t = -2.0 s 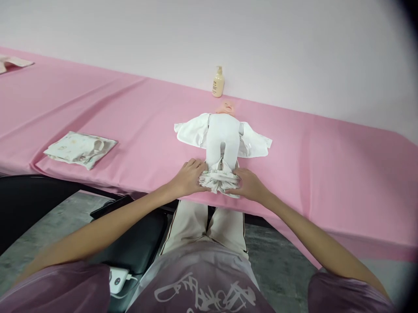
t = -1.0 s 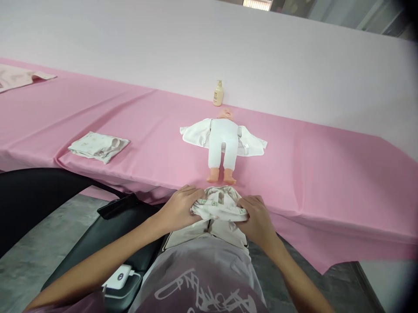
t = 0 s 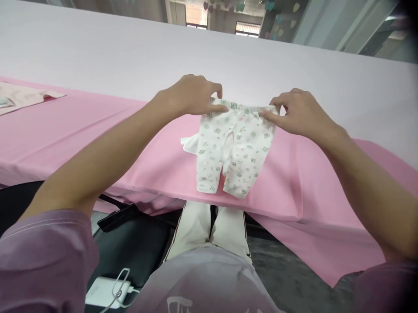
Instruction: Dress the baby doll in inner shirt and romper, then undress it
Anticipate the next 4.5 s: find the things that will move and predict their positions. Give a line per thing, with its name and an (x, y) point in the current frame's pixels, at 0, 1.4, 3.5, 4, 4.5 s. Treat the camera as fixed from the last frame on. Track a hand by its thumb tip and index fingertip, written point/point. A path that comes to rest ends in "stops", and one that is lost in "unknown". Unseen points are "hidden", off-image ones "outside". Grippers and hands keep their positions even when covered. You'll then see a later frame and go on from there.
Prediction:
white printed baby pants: (233, 143) (236, 146) (256, 117) (243, 181) (225, 198)
left hand: (226, 113)/(218, 102) (238, 106)/(227, 97) (234, 174)/(232, 152) (196, 187)/(203, 183) (219, 190)/(218, 184)
right hand: (257, 114)/(273, 118) (281, 141)/(258, 124) (266, 70)/(262, 65) (276, 167)/(276, 169) (234, 195)/(237, 189)

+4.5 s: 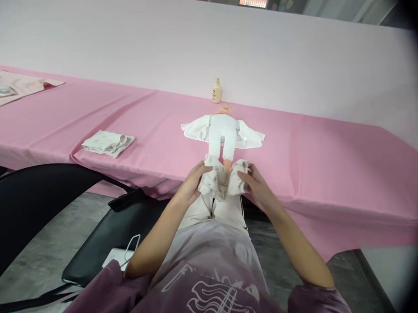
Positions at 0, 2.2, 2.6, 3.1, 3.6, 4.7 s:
white printed baby pants: (224, 178) (124, 125) stops
left hand: (217, 168)/(217, 164) (179, 115)/(176, 112) (207, 131)/(206, 122) (207, 127)/(207, 124) (204, 128)/(204, 126) (209, 129)/(204, 124)
right hand: (231, 172)/(234, 169) (211, 121)/(211, 119) (207, 128)/(209, 121) (214, 122)/(214, 113) (224, 118)/(225, 109) (215, 124)/(214, 115)

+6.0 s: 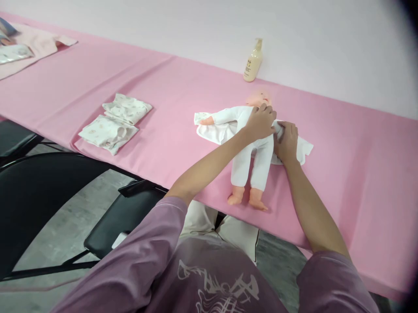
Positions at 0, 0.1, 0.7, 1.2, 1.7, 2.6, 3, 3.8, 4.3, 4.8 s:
baby doll: (253, 137) (254, 136) (250, 136) (246, 133) (248, 136) (250, 132) (255, 126) (397, 174) (379, 173) (369, 172)
left hand: (271, 127)/(274, 121) (274, 130)/(276, 122) (270, 126)/(275, 116) (268, 116)/(272, 105) (271, 123)/(275, 113) (230, 121)/(223, 114) (230, 118)/(226, 109) (352, 142)/(353, 132) (352, 141)/(356, 134) unknown
right hand: (274, 134)/(277, 124) (274, 135)/(276, 125) (282, 138)/(281, 125) (282, 139)/(283, 127) (280, 135)/(286, 123) (269, 121)/(281, 121) (280, 113)/(288, 116) outside (408, 192)/outside (395, 190)/(413, 193)

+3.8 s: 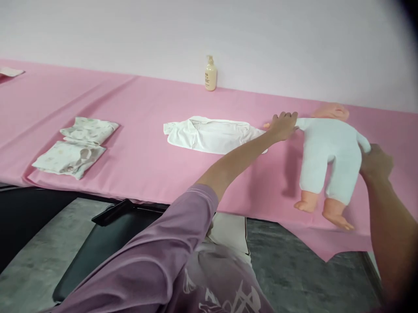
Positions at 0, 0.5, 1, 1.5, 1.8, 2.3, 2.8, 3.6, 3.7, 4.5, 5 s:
baby doll: (332, 144) (324, 147) (319, 148) (319, 145) stops
white printed baby shirt: (217, 136) (217, 136) (217, 136) (216, 135) (217, 136) (213, 148) (209, 172) (211, 170) (211, 171) (213, 169) (215, 166)
right hand: (353, 143)/(364, 150) (346, 157)/(359, 160) (338, 158)/(351, 158) unknown

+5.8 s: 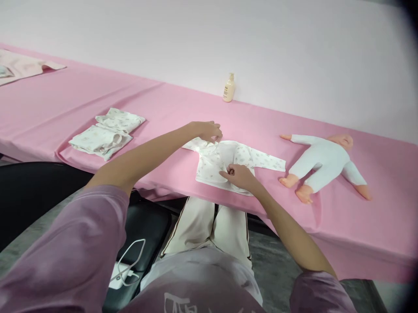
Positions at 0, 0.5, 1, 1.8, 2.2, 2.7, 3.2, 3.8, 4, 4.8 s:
left hand: (214, 144)/(216, 143) (226, 141)/(229, 140) (218, 138)/(219, 135) (179, 131)/(176, 131) (205, 148)/(203, 143) (205, 161)/(206, 150) (214, 185)/(214, 172) (194, 179)/(200, 170) (190, 179)/(195, 171) (191, 179)/(196, 172)
right hand: (219, 173)/(231, 178) (224, 178)/(233, 185) (223, 182)/(228, 188) (208, 190)/(206, 176) (212, 188)/(208, 175) (215, 185)/(213, 179) (224, 176)/(230, 179) (218, 173)/(224, 185) (218, 169)/(222, 176) (228, 149)/(228, 149)

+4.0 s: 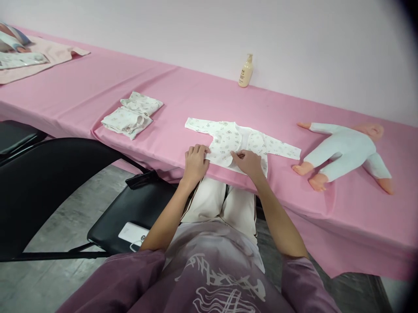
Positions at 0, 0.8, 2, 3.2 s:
left hand: (203, 160)/(209, 153) (204, 160)/(210, 154) (232, 131)/(234, 121) (258, 137)/(253, 136)
right hand: (231, 152)/(233, 160) (241, 135)/(241, 134) (232, 168)/(228, 167) (246, 169)/(245, 170)

